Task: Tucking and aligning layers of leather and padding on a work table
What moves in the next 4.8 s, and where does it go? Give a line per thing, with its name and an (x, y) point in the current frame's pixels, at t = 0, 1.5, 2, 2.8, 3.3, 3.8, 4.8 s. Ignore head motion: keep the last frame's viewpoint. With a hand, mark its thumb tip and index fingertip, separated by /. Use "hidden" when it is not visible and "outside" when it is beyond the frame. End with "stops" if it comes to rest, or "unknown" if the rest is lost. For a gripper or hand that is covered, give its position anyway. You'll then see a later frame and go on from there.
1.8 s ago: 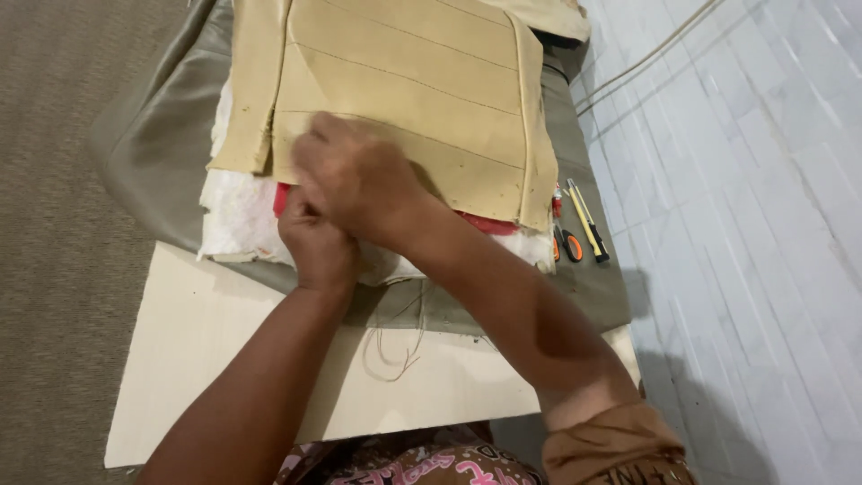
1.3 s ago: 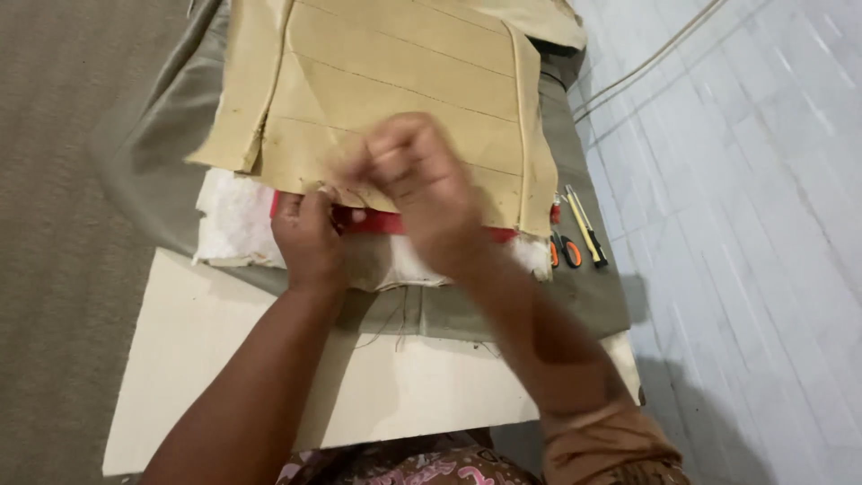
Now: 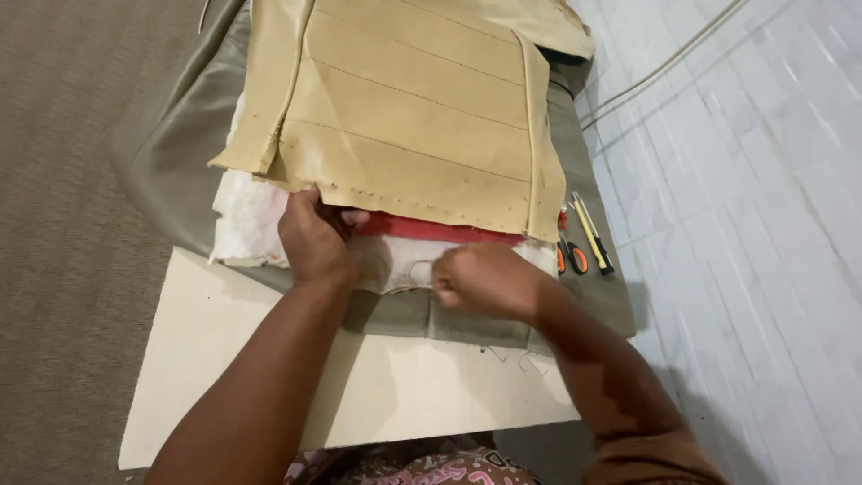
brown thread: (420, 273) (393, 286) (396, 285) (399, 283) (393, 285) (386, 295) hidden
left hand: (315, 189)/(336, 193) (346, 197)/(346, 206) (342, 198)/(343, 204) (308, 188)/(319, 196) (314, 188)/(325, 194) (311, 192)/(325, 194) (304, 190)/(312, 195)
right hand: (441, 293)/(450, 294) (386, 193)/(379, 197) (390, 189)/(376, 193) (380, 182)/(370, 187) (350, 188)/(344, 185) (297, 179)/(300, 166) (324, 203)/(338, 184)

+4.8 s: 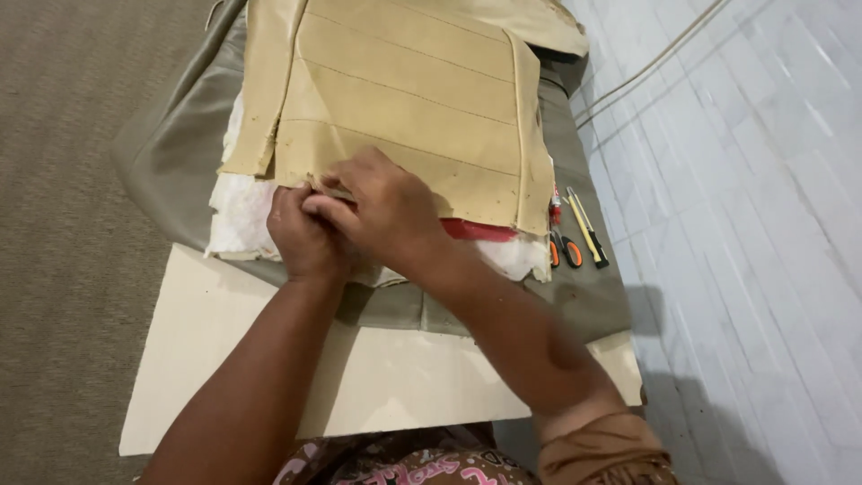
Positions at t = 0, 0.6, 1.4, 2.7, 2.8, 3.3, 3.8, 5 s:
tan leather panel: (396, 110) (398, 110) (421, 110) (425, 123) (425, 120) (426, 124) stops
brown thread: hidden (479, 257) (484, 265) (501, 259) (501, 259) (502, 254) (544, 250) (592, 308)
left hand: (300, 190)/(309, 195) (324, 178)/(335, 194) (355, 203)/(347, 208) (360, 196)/(368, 214) (362, 196)/(371, 214) (366, 194)/(376, 211) (353, 189)/(364, 204) (471, 270)/(475, 248)
right hand: (316, 200)/(330, 182) (493, 244)/(504, 202) (505, 230)/(506, 225) (579, 248)/(572, 230) (581, 233)/(574, 226) (539, 250)/(543, 255) (565, 253)/(568, 257) (611, 262)/(619, 225)

